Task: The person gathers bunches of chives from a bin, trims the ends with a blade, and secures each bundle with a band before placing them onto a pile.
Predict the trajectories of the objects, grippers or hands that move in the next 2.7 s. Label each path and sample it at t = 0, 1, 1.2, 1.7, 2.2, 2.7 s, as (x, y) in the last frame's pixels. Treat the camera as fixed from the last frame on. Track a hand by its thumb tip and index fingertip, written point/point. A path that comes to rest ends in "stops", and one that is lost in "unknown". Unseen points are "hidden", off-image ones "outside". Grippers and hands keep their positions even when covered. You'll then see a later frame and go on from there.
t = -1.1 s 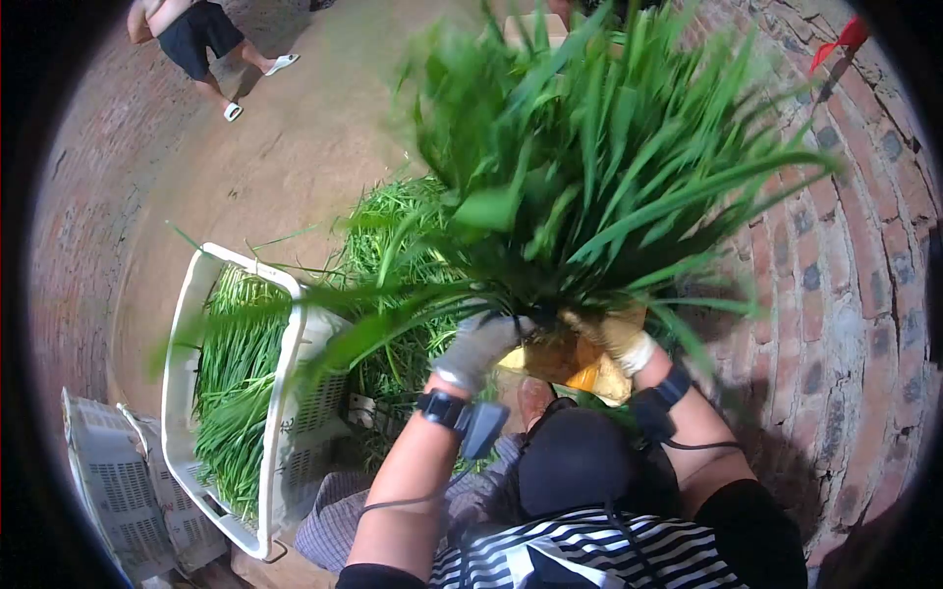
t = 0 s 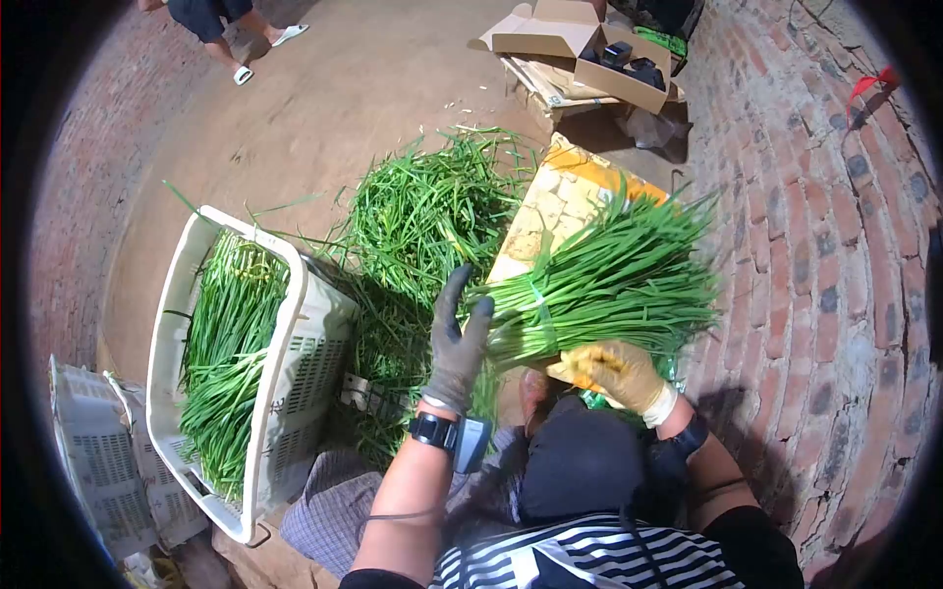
banded bunch of green chives: (592, 292) (583, 289) (582, 289) (582, 286) (581, 279) (377, 282)
left hand: (488, 306)/(464, 271) (545, 347)/(512, 280) (548, 352)/(515, 280) (547, 335)/(522, 307) (550, 346)/(513, 295) (294, 332)/(316, 287)
right hand: (584, 368)/(575, 361) (615, 297)/(610, 278) (566, 274)/(572, 237) (537, 284)/(529, 297) (578, 396)/(570, 407) (426, 338)/(401, 227)

